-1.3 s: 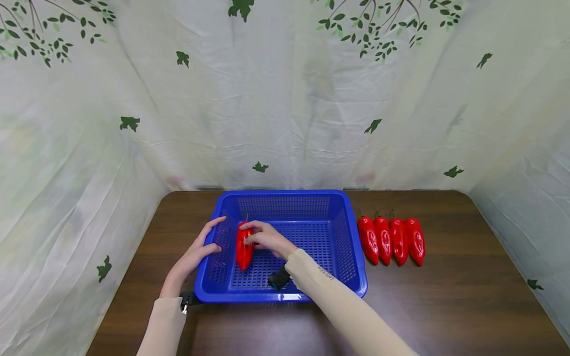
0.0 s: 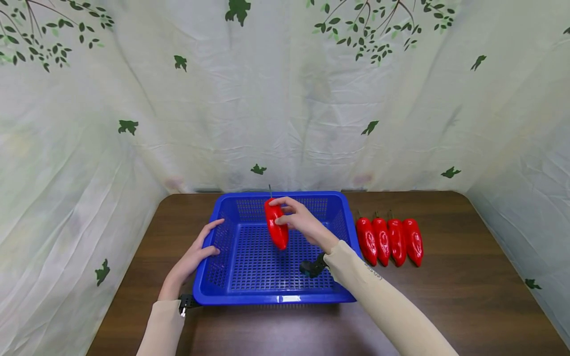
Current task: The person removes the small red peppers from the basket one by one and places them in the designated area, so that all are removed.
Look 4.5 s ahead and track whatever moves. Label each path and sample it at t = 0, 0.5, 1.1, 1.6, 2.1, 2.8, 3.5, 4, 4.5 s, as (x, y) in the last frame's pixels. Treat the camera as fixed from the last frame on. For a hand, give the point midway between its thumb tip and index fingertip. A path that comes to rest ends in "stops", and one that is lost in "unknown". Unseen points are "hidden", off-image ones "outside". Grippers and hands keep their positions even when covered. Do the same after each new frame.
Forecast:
small red pepper: (277, 224) (295, 219) (310, 219) (327, 219) (341, 219) (363, 218) (381, 221) (398, 223) (410, 225)
right hand: (265, 213) (284, 205) (299, 203) (317, 204) (332, 203) (354, 202) (373, 205) (390, 205) (403, 207)

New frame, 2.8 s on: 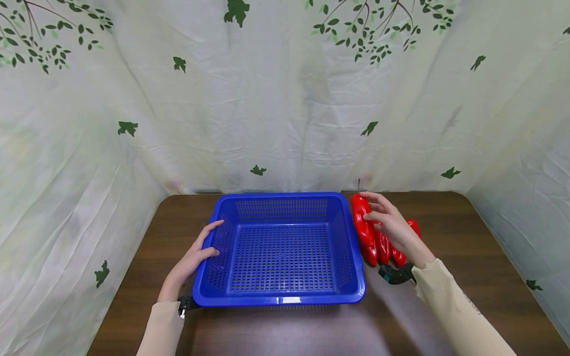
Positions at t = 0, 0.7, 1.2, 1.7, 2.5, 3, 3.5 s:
small red pepper: (362, 220) (381, 222) (398, 224) (410, 226) (423, 231) (431, 238) (432, 242)
right hand: (354, 203) (373, 206) (390, 206) (403, 208) (417, 214) (422, 221) (421, 224)

